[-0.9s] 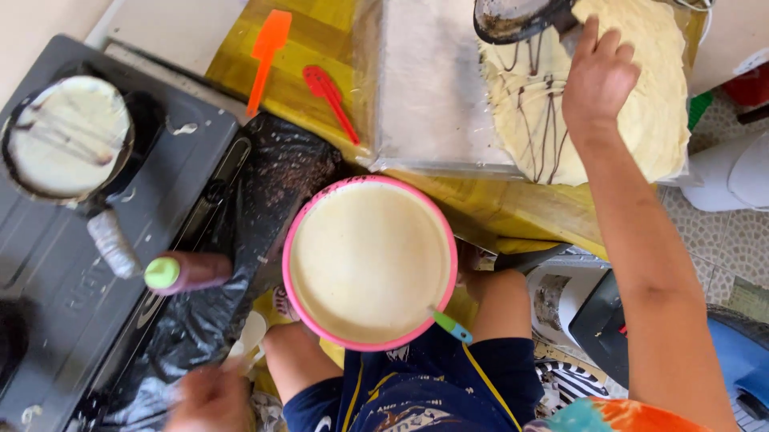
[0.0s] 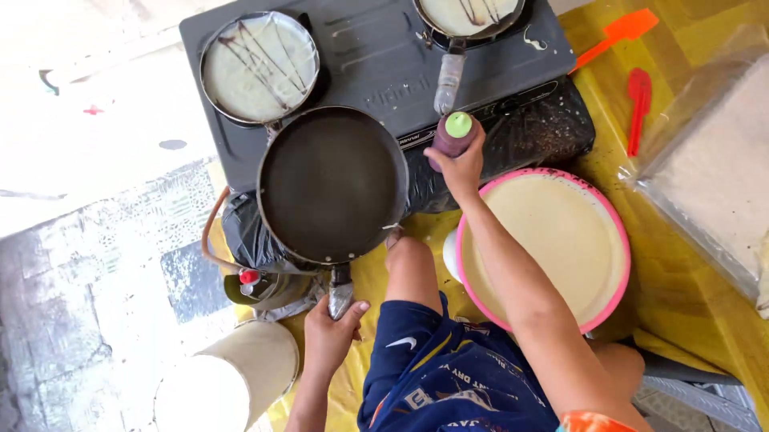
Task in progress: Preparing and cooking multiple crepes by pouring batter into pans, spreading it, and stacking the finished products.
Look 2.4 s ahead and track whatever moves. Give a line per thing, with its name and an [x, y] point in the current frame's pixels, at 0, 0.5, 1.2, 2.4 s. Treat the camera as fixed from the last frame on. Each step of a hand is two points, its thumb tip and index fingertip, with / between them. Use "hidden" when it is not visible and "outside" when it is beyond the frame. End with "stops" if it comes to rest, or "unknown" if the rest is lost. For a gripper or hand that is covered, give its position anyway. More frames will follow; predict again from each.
black frying pan with wrapped handle: [333, 185] [516, 244] [554, 249] [508, 252]
chocolate sauce squeeze bottle with green cap: [454, 136] [585, 318] [663, 311] [445, 144]
left hand: [372, 304]/[351, 318] [474, 322]/[454, 326] [499, 325]/[490, 329] [461, 317]/[433, 326]
right hand: [423, 152]/[473, 120] [550, 324]/[555, 277] [625, 291]/[657, 269] [578, 314]/[578, 318]

